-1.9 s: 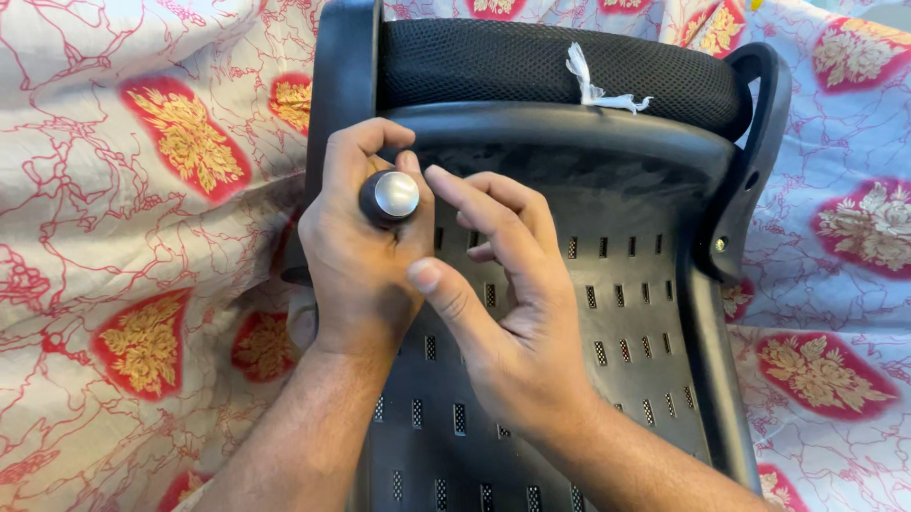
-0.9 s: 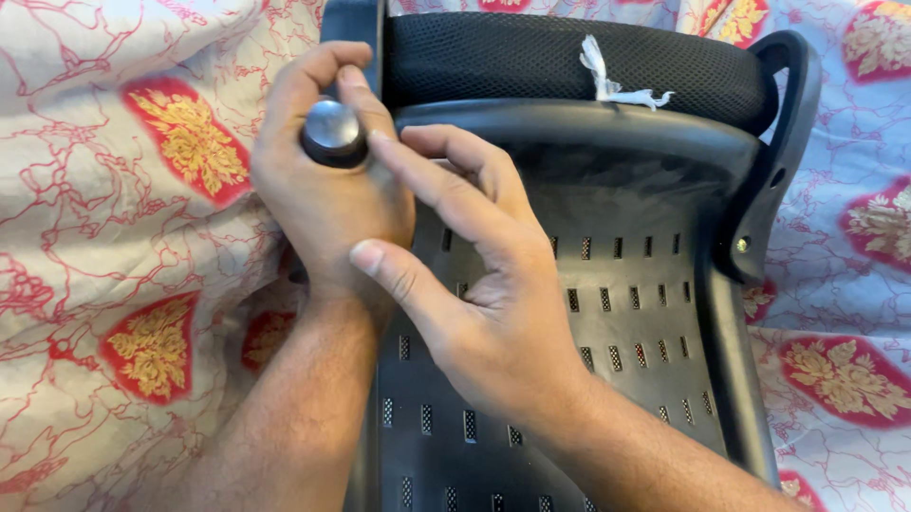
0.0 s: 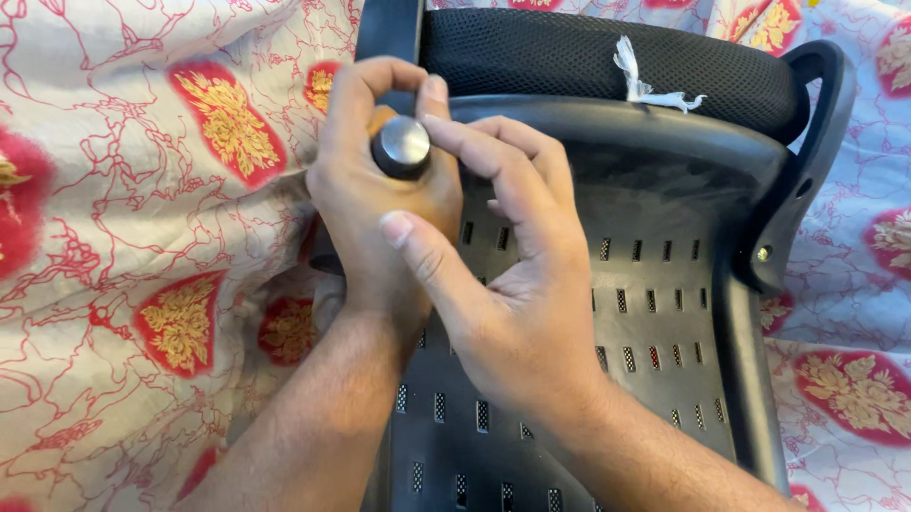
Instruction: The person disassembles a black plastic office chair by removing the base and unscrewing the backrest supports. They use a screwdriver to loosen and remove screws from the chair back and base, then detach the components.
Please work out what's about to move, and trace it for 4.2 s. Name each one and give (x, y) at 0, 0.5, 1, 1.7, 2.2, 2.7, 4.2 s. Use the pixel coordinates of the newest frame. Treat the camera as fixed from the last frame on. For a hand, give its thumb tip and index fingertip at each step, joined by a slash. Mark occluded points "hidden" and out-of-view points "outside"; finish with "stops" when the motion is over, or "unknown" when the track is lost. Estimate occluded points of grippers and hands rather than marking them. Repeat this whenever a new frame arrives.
red and black screwdriver: (401, 148) (375, 168) (330, 186) (405, 235) (428, 218) (428, 185) (334, 189)
left hand: (432, 106)/(414, 105) (460, 156)/(457, 129) (391, 143)/(377, 157) (457, 240)/(448, 227) (489, 216)/(485, 146) (486, 138)/(436, 94) (382, 126)/(374, 118)
right hand: (393, 236)/(428, 145) (374, 227)/(403, 156) (451, 231)/(462, 162) (373, 259)/(392, 208) (390, 241)/(400, 190) (392, 223)/(397, 144) (341, 288)/(357, 162)

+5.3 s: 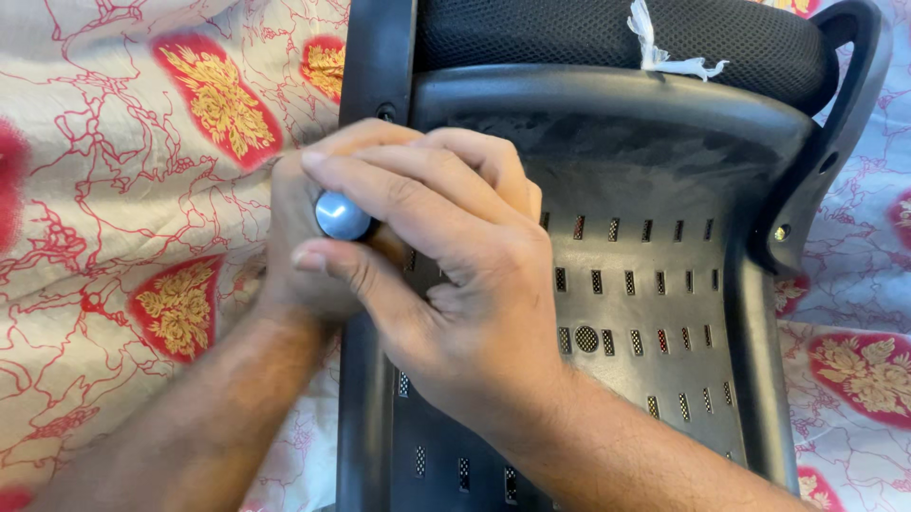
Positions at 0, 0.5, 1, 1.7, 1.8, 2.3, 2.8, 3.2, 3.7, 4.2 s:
red and black screwdriver: (346, 216) (367, 253) (364, 224) (329, 221) (325, 219) (334, 236) (380, 200) (335, 232) (316, 202) (334, 212)
left hand: (425, 202)/(421, 149) (410, 201)/(404, 172) (441, 186)/(424, 179) (400, 158)/(394, 177) (358, 151)/(370, 184) (420, 215)/(416, 214) (450, 211)/(428, 190) (410, 179)/(399, 190) (424, 217)/(417, 197) (439, 197)/(428, 173)
right hand: (302, 258)/(313, 166) (297, 286)/(342, 219) (327, 264)/(323, 180) (328, 253)/(317, 197) (315, 264)/(302, 200) (323, 278)/(312, 205) (349, 241)/(342, 161) (316, 260)/(300, 190) (311, 248)/(310, 171) (330, 250)/(304, 162)

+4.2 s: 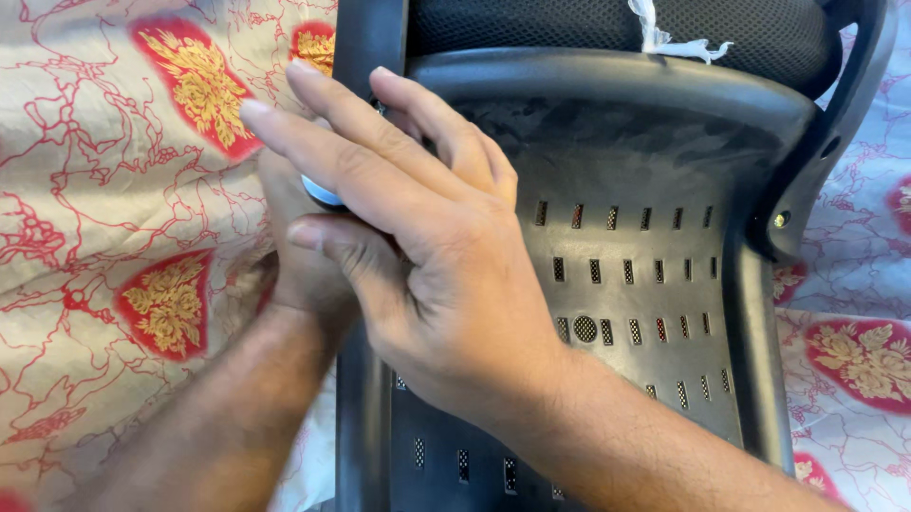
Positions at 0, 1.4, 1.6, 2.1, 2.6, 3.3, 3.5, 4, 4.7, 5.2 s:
red and black screwdriver: (323, 192) (324, 174) (205, 125) (297, 244) (207, 135) (344, 229) (369, 211) (346, 209) (381, 199) (349, 173)
left hand: (432, 178)/(422, 154) (420, 183)/(402, 160) (389, 142)/(357, 124) (397, 247)/(363, 166) (263, 50)/(299, 122) (422, 226)/(406, 207) (487, 225)/(435, 232) (459, 176)/(431, 195) (472, 227)/(422, 220) (460, 63)/(405, 159)
right hand: (319, 232)/(289, 137) (303, 216)/(305, 141) (256, 256)/(248, 106) (300, 281)/(270, 209) (370, 205)/(386, 150) (375, 189)/(346, 204) (373, 171)/(340, 187) (382, 178)/(337, 202) (393, 177)/(350, 206) (381, 173)/(329, 182)

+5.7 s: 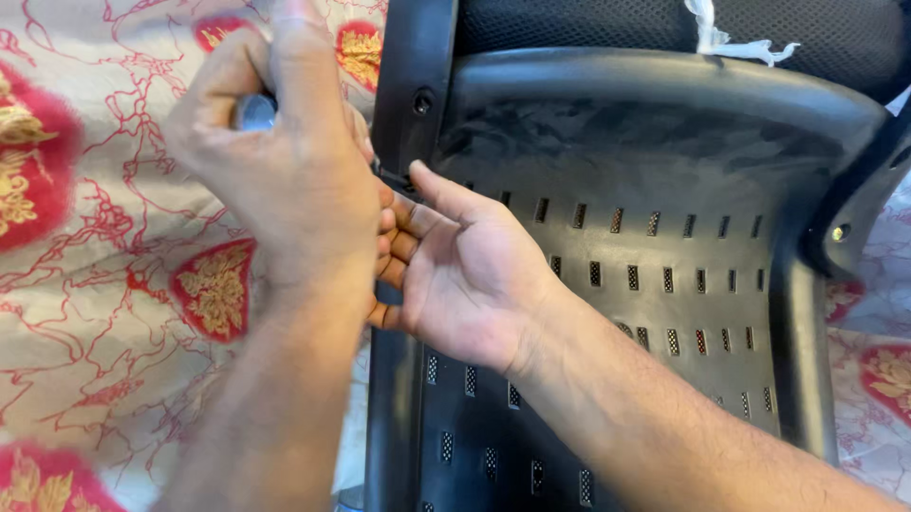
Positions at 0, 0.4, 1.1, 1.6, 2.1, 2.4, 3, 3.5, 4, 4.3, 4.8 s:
red and black screwdriver: (262, 117) (394, 159) (398, 137) (433, 171) (411, 158) (407, 202) (412, 190) (368, 170) (393, 145) (431, 182) (401, 159)
left hand: (498, 62)/(445, 149) (477, 141)/(427, 193) (441, 47)/(424, 156) (519, 152)/(454, 189) (489, 134)/(447, 159) (475, 181)/(449, 162) (464, 205)/(424, 159) (412, 165)/(371, 141) (414, 188)/(401, 113) (455, 205)/(413, 151) (437, 177)/(384, 137)
right hand: (432, 167)/(380, 190) (426, 179)/(375, 191) (418, 175)/(365, 191) (430, 166)/(370, 184) (431, 174)/(368, 181) (428, 172)/(400, 183) (425, 176)/(392, 185) (413, 150)/(378, 172) (422, 144)/(391, 166) (432, 167)/(416, 175) (420, 153)/(394, 151)

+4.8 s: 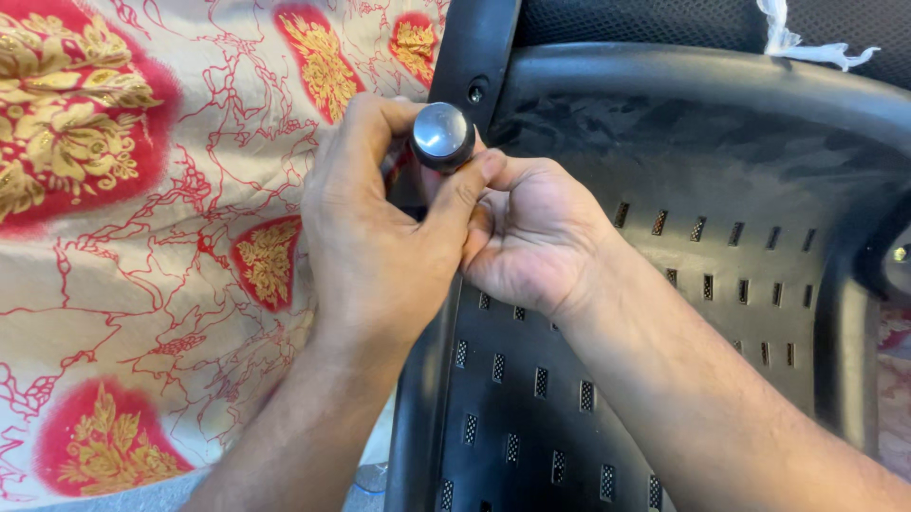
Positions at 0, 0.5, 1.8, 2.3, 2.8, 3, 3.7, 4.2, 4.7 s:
red and black screwdriver: (443, 139) (458, 162) (440, 181) (435, 147) (437, 209) (443, 234) (522, 317) (554, 332) (575, 288)
black plastic office chair: (659, 223) (659, 223) (659, 223) (659, 223) (659, 223) (659, 223) (670, 306) (630, 272) (615, 221)
left hand: (481, 159)/(431, 116) (487, 196)/(446, 149) (471, 216)/(458, 130) (477, 182)/(428, 138) (473, 235)/(437, 179) (445, 286)/(370, 242) (479, 401)/(457, 405) (515, 400)/(502, 412) (515, 306)/(526, 328)
right hand: (460, 133)/(434, 131) (470, 119)/(446, 149) (472, 150)/(446, 164) (477, 145)/(455, 157) (447, 141)/(437, 165) (462, 168)/(438, 198) (505, 246)/(469, 265) (539, 268)/(493, 270) (582, 250)/(520, 239)

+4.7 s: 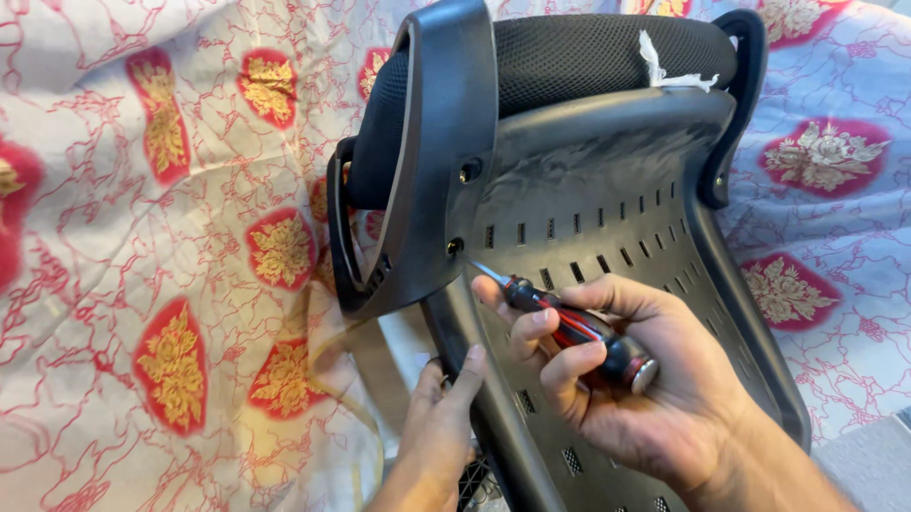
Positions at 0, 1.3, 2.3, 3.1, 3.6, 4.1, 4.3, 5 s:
red and black screwdriver: (576, 333) (555, 283) (589, 282) (593, 298) (598, 298) (599, 294) (595, 294) (577, 291)
black plastic office chair: (555, 249) (552, 228) (548, 231) stops
left hand: (475, 349)/(481, 365) (440, 234)/(421, 208) (457, 234)/(434, 214) (449, 227)/(451, 231) stops
right hand: (579, 297)/(498, 292) (569, 301)/(556, 295) (566, 265)/(557, 281) (588, 293)/(588, 328) (604, 286)/(587, 291) (596, 275)/(574, 282) (587, 277)/(590, 302) (586, 313)/(589, 301)

